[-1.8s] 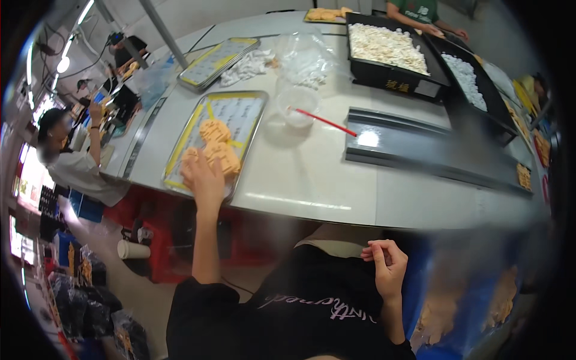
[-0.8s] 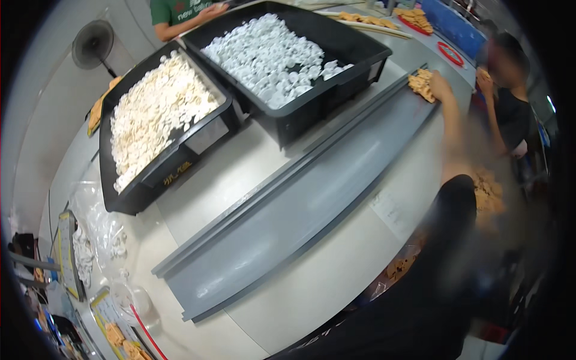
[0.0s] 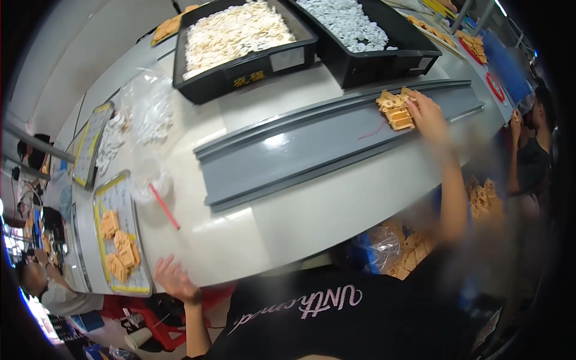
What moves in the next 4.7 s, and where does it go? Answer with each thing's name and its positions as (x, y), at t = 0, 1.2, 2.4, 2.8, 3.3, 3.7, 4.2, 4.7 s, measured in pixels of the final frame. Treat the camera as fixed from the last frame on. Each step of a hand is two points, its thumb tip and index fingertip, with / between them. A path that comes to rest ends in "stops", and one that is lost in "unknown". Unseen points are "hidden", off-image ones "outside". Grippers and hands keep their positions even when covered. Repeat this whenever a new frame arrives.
orange plastic gearbox housing: (394, 110) (234, 169) stops
orange plastic gearbox housing: (409, 96) hidden hidden hidden (285, 147) stops
left hand: (179, 271)/(178, 266) (196, 274)/(196, 269) (192, 280)/(195, 277) (191, 281)/(195, 278) (189, 281)/(193, 278) stops
right hand: (409, 101)/(411, 96) (178, 133)/(171, 129) (254, 150)/(244, 145) (260, 152)/(247, 147) (297, 129)/(293, 124) (301, 129)/(297, 122) (300, 130)/(294, 124) (343, 37)/(343, 30)

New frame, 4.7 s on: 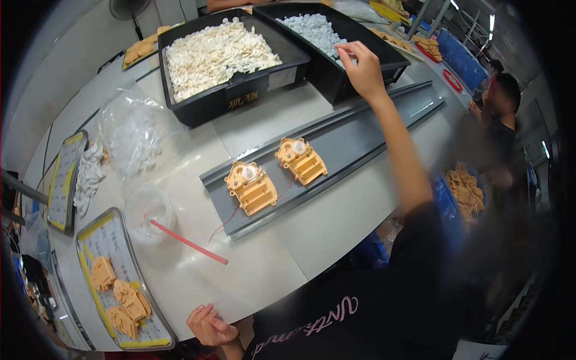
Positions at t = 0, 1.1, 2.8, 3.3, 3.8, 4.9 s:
pale blue-white plastic gear: hidden hidden (235, 169) (198, 213) (188, 228) (239, 168)
right hand: (337, 56)/(336, 49) (324, 74)/(320, 74) (247, 155)/(242, 155) (227, 182)/(213, 183) (204, 222)/(190, 223) (245, 168)/(245, 164)

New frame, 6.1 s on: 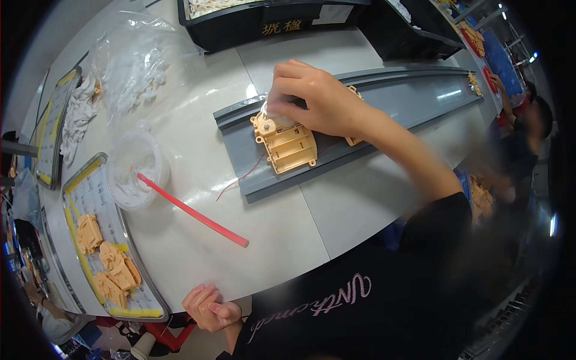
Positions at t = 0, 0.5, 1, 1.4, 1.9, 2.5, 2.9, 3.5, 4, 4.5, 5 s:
pale blue-white plastic gear: hidden hidden hidden (417, 2) (351, 84) (338, 88) (341, 88) stops
left hand: (213, 303)/(214, 295) (212, 298)/(213, 291) (207, 292)/(211, 287) (210, 294)/(214, 290) (212, 293)/(214, 288) (211, 295)/(212, 288) (209, 295)/(211, 288) (204, 296)/(207, 290) stops
right hand: (280, 109)/(281, 104) (386, 15)/(389, 12) (380, 26)/(372, 21) (417, 3)/outside (352, 80)/(342, 77) (337, 83)/(331, 82) (342, 84)/(335, 82) (336, 89)/(334, 87) (335, 91)/(338, 90) (335, 89)/(343, 88) (340, 87)/(347, 87)

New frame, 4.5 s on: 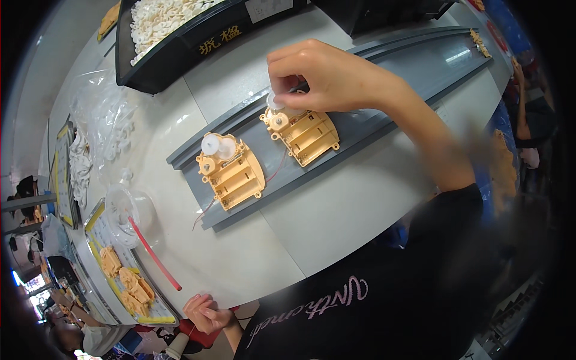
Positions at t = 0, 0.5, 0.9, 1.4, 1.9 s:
left hand: (202, 307)/(210, 303) (204, 306)/(209, 301) (204, 307)/(210, 303) (204, 308)/(210, 306) (216, 301)/(220, 300)
right hand: (282, 97)/(293, 92) (289, 93)/(298, 90) (290, 101)/(285, 102) (270, 60)/(257, 54) (197, 38)/(196, 36)

